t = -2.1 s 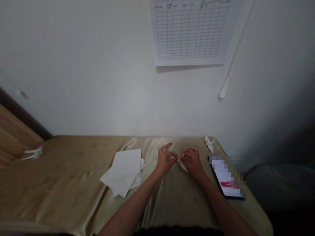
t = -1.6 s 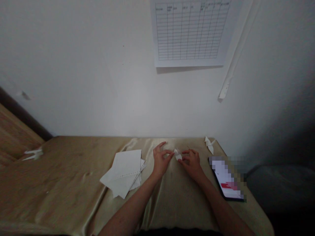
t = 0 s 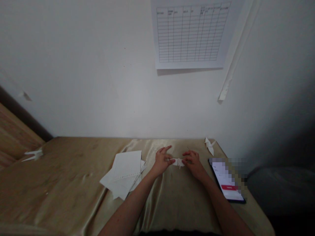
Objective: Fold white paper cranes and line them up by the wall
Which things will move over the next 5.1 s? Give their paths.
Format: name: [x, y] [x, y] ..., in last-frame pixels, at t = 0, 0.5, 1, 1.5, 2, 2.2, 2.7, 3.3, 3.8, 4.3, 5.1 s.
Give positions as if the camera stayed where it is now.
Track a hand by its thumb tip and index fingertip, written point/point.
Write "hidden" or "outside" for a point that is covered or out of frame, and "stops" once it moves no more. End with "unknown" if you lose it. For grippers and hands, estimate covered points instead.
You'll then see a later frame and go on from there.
white paper crane: [179, 162] [178, 161] [178, 161] [179, 160] [179, 160] [178, 160] [177, 158] [177, 156] [195, 144] [201, 144] [202, 143]
left hand: [174, 161]/[173, 163] [173, 160]/[173, 160] [173, 160]/[172, 161] [172, 160]/[172, 160] [172, 159]/[172, 160] [172, 159]/[172, 159] [170, 156]/[168, 157] [167, 152]/[167, 150] [173, 166]/[172, 154] stops
right hand: [183, 160]/[182, 164] [184, 159]/[183, 163] [185, 159]/[184, 163] [185, 160]/[185, 163] [185, 159]/[184, 162] [185, 159]/[184, 162] [188, 159]/[187, 161] [188, 158]/[188, 160] [203, 148]/[203, 149] [209, 149]/[212, 150] [204, 147]/[208, 147]

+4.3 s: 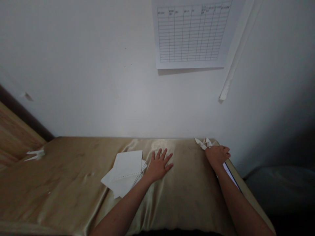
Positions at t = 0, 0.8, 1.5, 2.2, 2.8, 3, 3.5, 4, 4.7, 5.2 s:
white square paper sheet: [128, 163] [128, 163] [128, 163] [127, 162] [127, 162] [128, 161] [132, 161] [132, 160] [133, 160] [135, 157]
left hand: [173, 165]/[173, 154] [172, 164]/[173, 155] [162, 157]/[162, 153] [141, 154]/[137, 155] [140, 154]/[140, 156] [146, 155]/[144, 157] [145, 164]/[143, 157] [140, 156]/[140, 156] [141, 154]/[142, 150] [141, 153]/[142, 154]
right hand: [210, 149]/[213, 150] [204, 147]/[208, 147] [183, 161]/[181, 154] stops

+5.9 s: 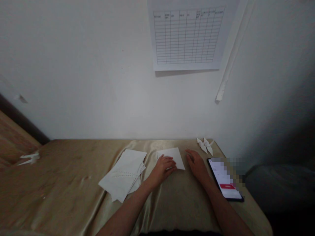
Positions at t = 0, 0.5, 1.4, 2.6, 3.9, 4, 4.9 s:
white square paper sheet: [171, 159] [172, 162] [177, 166] [177, 164] [179, 164] [179, 164] [178, 161]
left hand: [175, 169]/[176, 169] [173, 169]/[172, 157] [172, 171]/[174, 160] [172, 164]/[173, 155] [177, 167]/[173, 154] [177, 168]/[173, 155] [175, 174]/[175, 165]
right hand: [188, 156]/[185, 151] [184, 160]/[181, 151] [182, 164]/[178, 156] [182, 163]/[181, 154] [193, 161]/[187, 153] [193, 160]/[187, 153] [190, 158]/[185, 156]

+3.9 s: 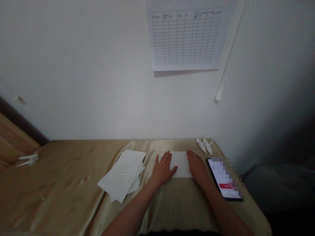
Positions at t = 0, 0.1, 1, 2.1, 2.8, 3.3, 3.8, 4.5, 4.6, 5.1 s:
left hand: [176, 167]/[172, 154] [176, 168]/[173, 155] [174, 174]/[175, 165] [170, 166]/[172, 162] [171, 168]/[172, 162] [171, 169]/[172, 163] [171, 169]/[172, 162] [171, 169]/[173, 162] [171, 169]/[173, 162] [171, 164]/[172, 162]
right hand: [193, 161]/[187, 153] [192, 160]/[186, 153] [189, 158]/[185, 156] [187, 160]/[188, 159] [185, 162]/[186, 160] stops

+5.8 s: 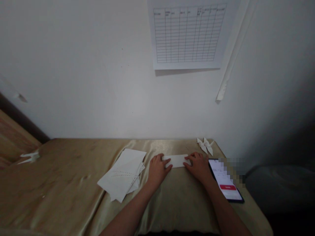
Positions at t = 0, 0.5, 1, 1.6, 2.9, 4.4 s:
left hand: [171, 166]/[170, 159] [171, 166]/[168, 159] [171, 167]/[166, 158] [169, 168]/[165, 158] [164, 169]/[164, 158] [166, 169]/[164, 158]
right hand: [185, 163]/[186, 158] [186, 163]/[186, 159] [182, 164]/[187, 159] [183, 165]/[186, 157] [193, 164]/[186, 158] [190, 166]/[184, 157]

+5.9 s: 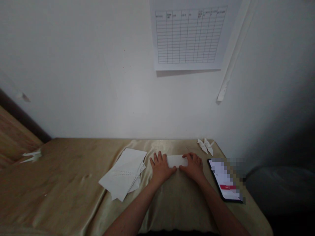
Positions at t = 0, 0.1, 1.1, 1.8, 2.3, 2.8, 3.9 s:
left hand: [175, 168]/[165, 156] [174, 168]/[165, 156] [164, 168]/[165, 157] [168, 168]/[165, 154] [168, 168]/[166, 155] [167, 167]/[168, 153] [169, 159]/[174, 163]
right hand: [182, 167]/[184, 157] [183, 167]/[184, 157] [195, 166]/[186, 158] [190, 164]/[186, 155] stops

